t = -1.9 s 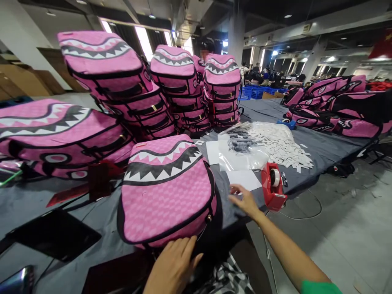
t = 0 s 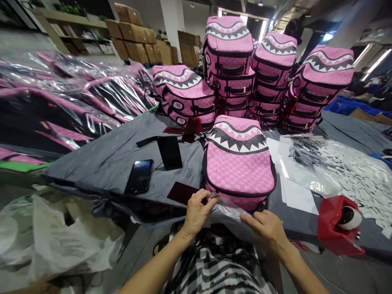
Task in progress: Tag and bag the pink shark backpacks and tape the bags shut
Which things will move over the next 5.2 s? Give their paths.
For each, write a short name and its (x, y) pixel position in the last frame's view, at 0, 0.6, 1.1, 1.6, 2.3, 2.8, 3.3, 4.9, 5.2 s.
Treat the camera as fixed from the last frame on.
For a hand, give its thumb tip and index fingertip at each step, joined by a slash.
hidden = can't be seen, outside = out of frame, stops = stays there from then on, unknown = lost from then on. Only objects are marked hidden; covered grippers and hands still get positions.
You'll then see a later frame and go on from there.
pink shark backpack: (239, 163) (239, 163) (239, 163) (239, 163) (239, 163) (239, 162) (247, 152) (239, 156) (244, 159)
translucent white wrapping sheet: (225, 212) (234, 220) (255, 221) (253, 215) (240, 218) (240, 220) (246, 200) (248, 187) (258, 194)
left hand: (217, 194)/(213, 200) (237, 220)/(236, 218) (232, 219)/(239, 218) (229, 220)/(239, 218) (227, 217)/(233, 217) (229, 221)/(229, 219) (234, 197)/(234, 195) unknown
right hand: (251, 219)/(242, 215) (248, 222)/(238, 216) (271, 209)/(271, 213) (267, 218)/(267, 214) (257, 220)/(255, 220) (255, 221)/(255, 219) (275, 214)/(276, 197) (260, 193)/(267, 192) (285, 194)/(275, 199)

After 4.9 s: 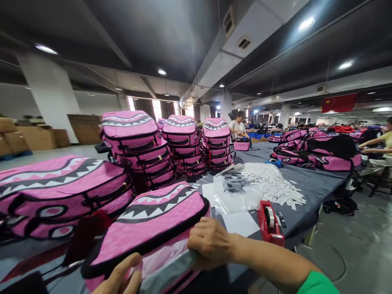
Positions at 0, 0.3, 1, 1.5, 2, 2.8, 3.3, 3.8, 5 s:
pink shark backpack: (153, 233) (156, 234) (164, 235) (164, 233) (165, 235) (168, 231) (170, 234) stops
translucent white wrapping sheet: (167, 265) (177, 264) (181, 292) outside outside (201, 272) (197, 276) (202, 279) (204, 281)
right hand: (184, 260)/(192, 251) (200, 242)/(199, 253) (199, 270)/(199, 272) (197, 275)/(199, 274) (202, 273)/(200, 277) (207, 253)/(208, 252) (209, 282)/(200, 269) (205, 270)/(203, 270) (214, 252)/(212, 267)

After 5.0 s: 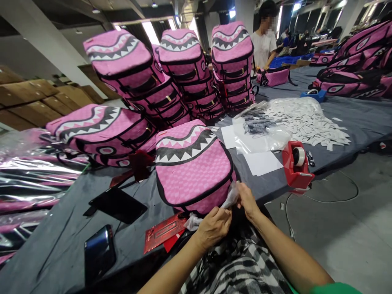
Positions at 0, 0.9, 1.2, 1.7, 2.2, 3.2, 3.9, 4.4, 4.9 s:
pink shark backpack: (194, 168) (193, 169) (192, 168) (190, 167) (184, 166) (192, 169) (194, 165) (197, 167) (194, 165)
translucent white wrapping sheet: (229, 198) (223, 205) (212, 213) (205, 213) (213, 208) (232, 203) (234, 194) (239, 195) (235, 186)
left hand: (229, 216)/(232, 211) (214, 219)/(216, 214) (201, 219)/(200, 213) (185, 213)/(193, 220) (200, 205)/(206, 202) (228, 211)/(230, 221) (233, 203)/(237, 202) (238, 206)/(242, 202) (236, 198)/(236, 195)
right hand: (237, 182)/(235, 190) (227, 188)/(225, 182) (219, 210)/(225, 206) (219, 209)/(223, 205) (219, 208)/(211, 200) (228, 190)/(235, 193) (237, 179)/(244, 186) (233, 181)/(239, 179) (233, 179)/(237, 183)

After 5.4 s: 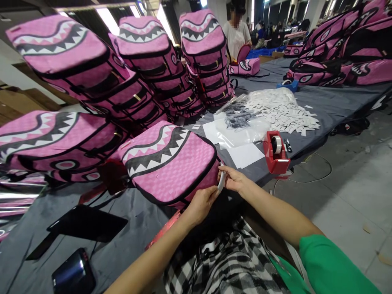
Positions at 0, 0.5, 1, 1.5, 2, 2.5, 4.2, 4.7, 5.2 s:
pink shark backpack: (171, 166) (165, 166) (165, 166) (173, 165) (175, 164) (176, 165) (179, 166) (181, 189) (185, 197)
translucent white wrapping sheet: (220, 183) (220, 182) (220, 182) (221, 181) (219, 184) (220, 182) (209, 195) (191, 273) hidden
left hand: (221, 190)/(222, 195) (217, 192)/(220, 191) (219, 192)/(223, 188) (221, 191)/(222, 191) (227, 197)/(221, 192) (221, 191)/(223, 193) (159, 175)/(142, 172) unknown
right hand: (215, 167)/(220, 169) (281, 153)/(281, 156) (282, 151)/(283, 158) (242, 184)/(244, 191) (222, 191)/(224, 196) (218, 191)/(218, 193) (219, 157)/(217, 162) (156, 229)/(144, 229) (179, 202)/(175, 186)

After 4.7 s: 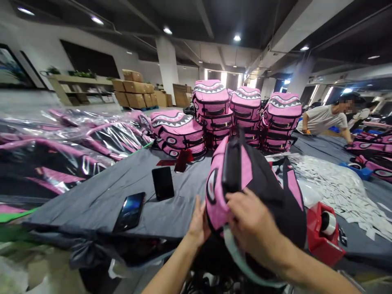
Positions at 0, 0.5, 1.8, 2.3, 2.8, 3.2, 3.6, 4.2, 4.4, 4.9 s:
pink shark backpack: (254, 200) (230, 212) (224, 204) (227, 201) (230, 205) (232, 202) (230, 192) (234, 201) (226, 197) (227, 200)
right hand: (228, 215)/(222, 209) (229, 209)/(229, 195) (193, 159)/(196, 165) (203, 161)/(199, 160) (214, 180)/(215, 181) (261, 169)/(263, 174) (255, 162)/(257, 162) (259, 154)/(263, 155) (258, 151)/(262, 149) (236, 167)/(242, 155)

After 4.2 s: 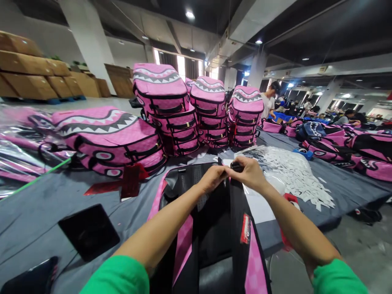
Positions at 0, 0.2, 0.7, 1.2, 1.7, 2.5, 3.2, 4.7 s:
pink shark backpack: (208, 229) (197, 226) (201, 217) (199, 213) (197, 203) (196, 202) (195, 198) (200, 216)
left hand: (228, 176)/(230, 175) (225, 197)/(226, 205) (198, 205)/(192, 215) (195, 176)/(189, 166) (240, 194)/(236, 190) (236, 215)/(233, 205) (237, 201)/(237, 197) (199, 179)/(189, 177)
right hand: (229, 170)/(235, 169) (228, 163)/(232, 158) (206, 178)/(212, 161) (206, 177)/(210, 168) (218, 165)/(213, 167) (222, 164)/(221, 168) (189, 163)/(191, 165) (200, 175)/(205, 172)

